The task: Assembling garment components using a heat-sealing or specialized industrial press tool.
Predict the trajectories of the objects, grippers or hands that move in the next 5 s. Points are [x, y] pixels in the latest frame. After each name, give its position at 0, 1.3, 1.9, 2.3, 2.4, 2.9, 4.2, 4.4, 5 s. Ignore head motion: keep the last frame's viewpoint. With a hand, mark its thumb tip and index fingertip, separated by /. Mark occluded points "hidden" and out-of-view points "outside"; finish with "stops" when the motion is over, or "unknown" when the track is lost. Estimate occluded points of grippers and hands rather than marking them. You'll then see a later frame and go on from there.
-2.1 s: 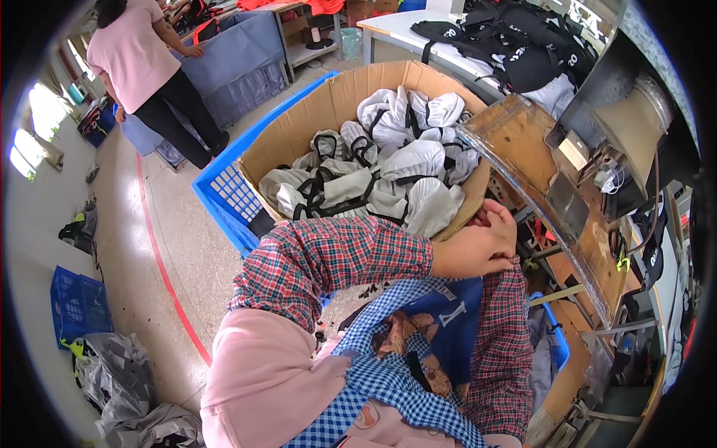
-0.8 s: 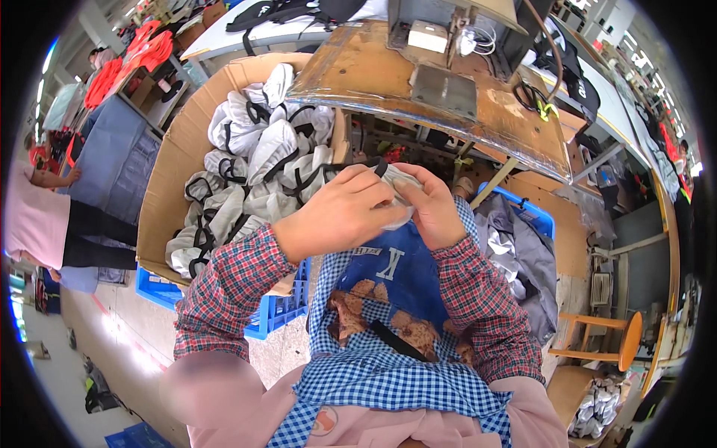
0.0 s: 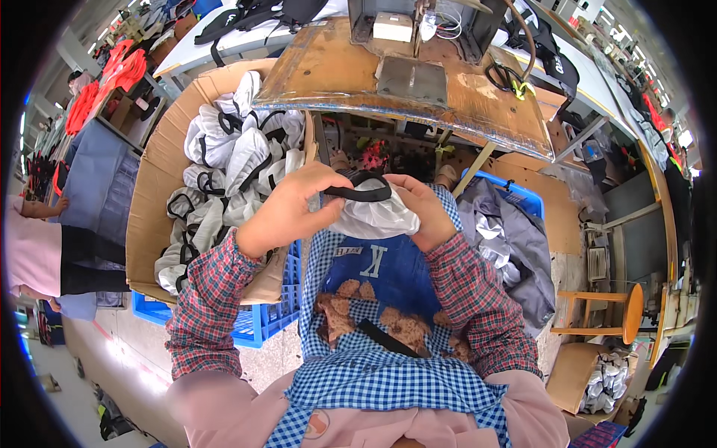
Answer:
white mesh pouch with black trim: [370, 207] [369, 244] [359, 262] [389, 257] [374, 250] [368, 140] [383, 73] stops
left hand: [335, 205]/[346, 189] [360, 206]/[363, 206] [371, 252]/[373, 239] [386, 253]/[381, 233] [374, 235]/[378, 219] [372, 116]/[381, 116] [399, 42]/[393, 50] [399, 41]/[394, 48] [386, 51]/[401, 47]
right hand: [393, 183]/[380, 174] [390, 223]/[378, 207] [387, 237]/[373, 225] [398, 228]/[390, 219] [394, 219]/[389, 210] [416, 117]/[418, 112] [426, 50]/[422, 54] stops

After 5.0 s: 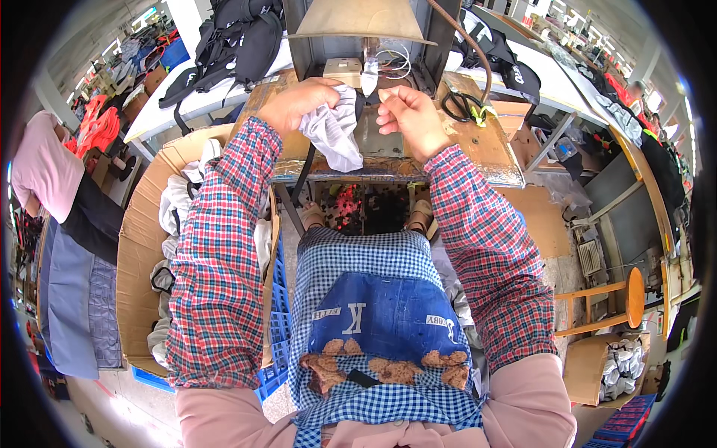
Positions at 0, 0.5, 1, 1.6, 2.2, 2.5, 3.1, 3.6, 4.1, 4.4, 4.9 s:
white mesh pouch with black trim: [334, 129] [337, 168] [340, 214] [337, 210] [341, 178] [348, 153] [353, 140] [356, 139] [359, 139] [358, 139] [344, 174]
left hand: [336, 107]/[353, 98] [336, 142]/[349, 141] [352, 177]/[350, 138] [341, 170]/[343, 161] [349, 140]/[346, 140] [352, 114]/[353, 117] [358, 105]/[356, 105] [359, 103]/[358, 103] [356, 101]/[361, 107] [356, 101]/[362, 107] [344, 133]/[347, 135]
right hand: [380, 94]/[377, 100] [371, 128]/[360, 132] [352, 156]/[344, 161] [363, 161]/[357, 169] [369, 133]/[365, 140] [373, 110]/[367, 116] [375, 98]/[370, 102] [377, 97]/[369, 101] [377, 97]/[370, 102] [377, 95]/[370, 101] [391, 136]/[384, 140]

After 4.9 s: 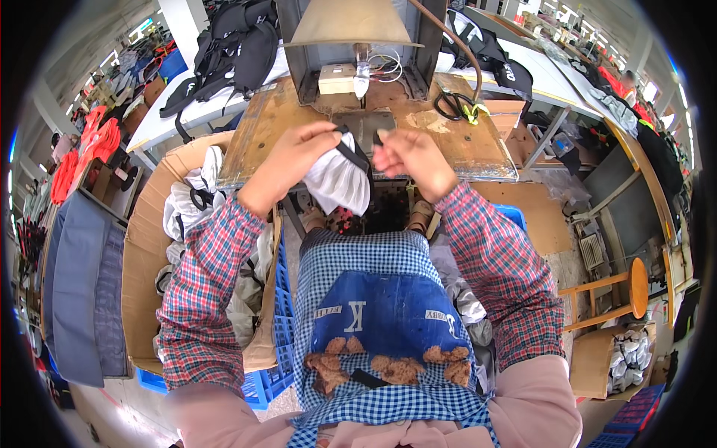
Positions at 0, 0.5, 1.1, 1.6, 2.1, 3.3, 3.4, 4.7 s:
white mesh pouch with black trim: [339, 175] [350, 217] [345, 203] [334, 160] [332, 144] [349, 189] [360, 192] [214, 342]
left hand: [338, 135]/[340, 137] [353, 179]/[357, 182] [364, 161]/[358, 161] [352, 122]/[347, 124] [348, 106]/[344, 110] [375, 139]/[363, 149] [375, 135]/[364, 157] [295, 415]/[299, 410]
right hand: [383, 136]/[377, 141] [366, 171]/[371, 166] [381, 144]/[373, 157] [388, 126]/[382, 135] [397, 138]/[391, 144] [369, 183]/[369, 170] [382, 182]/[371, 173] [463, 252]/[461, 239]

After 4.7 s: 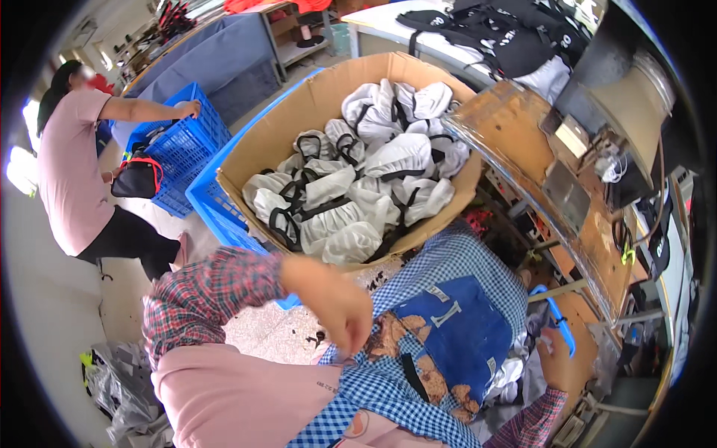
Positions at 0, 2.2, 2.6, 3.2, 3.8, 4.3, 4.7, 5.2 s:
white mesh pouch with black trim: hidden [453, 317] [450, 318] [467, 317] [467, 307] [472, 302] [477, 298] [488, 309]
large gray fabric liner: [515, 392] [515, 392] [502, 371] [504, 385] [504, 385] [527, 363] [548, 377] [548, 377]
left hand: [348, 353]/[350, 350] [456, 319]/[459, 295] [453, 320]/[457, 298] [477, 311]/[475, 295] [474, 302]/[472, 284] [476, 298]/[477, 282] [482, 289]/[494, 270] [499, 309]/[515, 282]
right hand: [542, 344]/[548, 334] [527, 371]/[523, 369] [560, 378]/[562, 375] [458, 382]/[461, 383] [522, 366]/[508, 369] [594, 361]/[591, 361] [556, 361]/[559, 357] [541, 330]/[553, 314]

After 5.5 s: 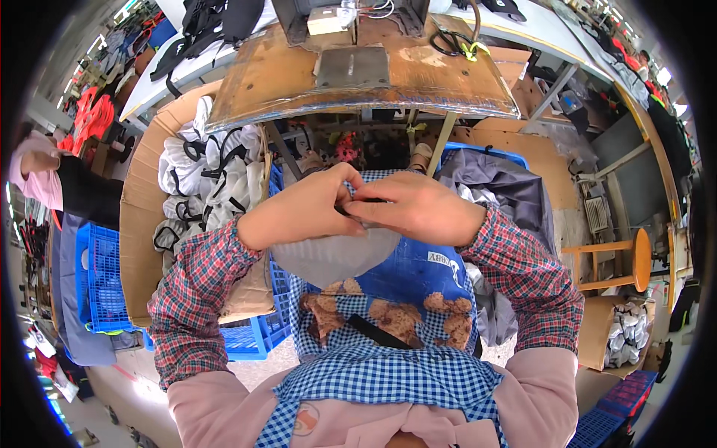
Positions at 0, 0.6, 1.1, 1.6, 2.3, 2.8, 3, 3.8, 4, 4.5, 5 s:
white mesh pouch with black trim: [334, 251] [325, 228] [331, 206] [309, 117] [309, 62] [310, 57] [306, 58] [306, 101] [317, 138] [330, 162] [332, 169]
left hand: [357, 232]/[356, 193] [344, 212]/[355, 190] [337, 193]/[346, 179] [308, 97]/[315, 95] [316, 52]/[315, 51] [312, 46]/[312, 46] [313, 46]/[313, 47] [320, 84]/[334, 83] [326, 120]/[343, 111] [334, 154]/[340, 128] [332, 132]/[337, 134]
right hand: [383, 218]/[354, 205] [383, 197]/[363, 180] [385, 187]/[371, 174] [368, 96]/[368, 93] [363, 41]/[360, 39] [366, 35]/[362, 31] [368, 35]/[363, 31] [356, 68]/[346, 73] [350, 91]/[334, 98] [336, 132]/[332, 144] [353, 118]/[350, 129]

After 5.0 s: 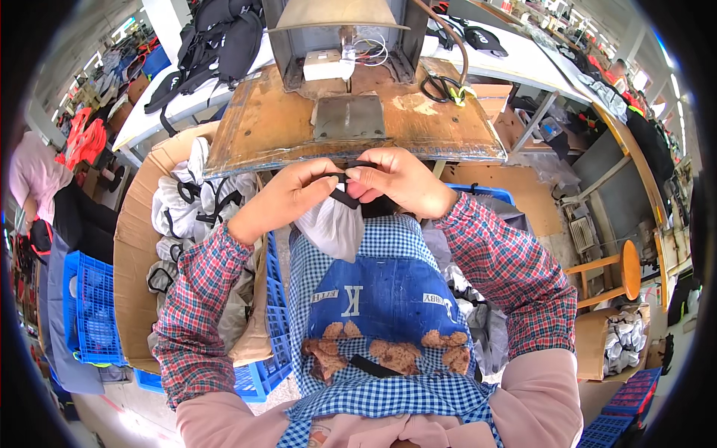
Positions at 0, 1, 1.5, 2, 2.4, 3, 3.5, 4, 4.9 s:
white mesh pouch with black trim: [333, 221] [332, 132] [334, 130] [336, 129] [337, 127] [318, 202] [311, 175] [315, 130] [328, 177]
left hand: [333, 185]/[337, 186] [338, 93]/[336, 93] [336, 90]/[335, 89] [336, 88]/[338, 89] [335, 86]/[336, 86] [319, 163]/[325, 162] [322, 125]/[328, 123] [327, 87]/[332, 88] [342, 132]/[339, 137]
right hand: [353, 172]/[349, 181] [357, 85]/[352, 93] [357, 80]/[351, 87] unknown

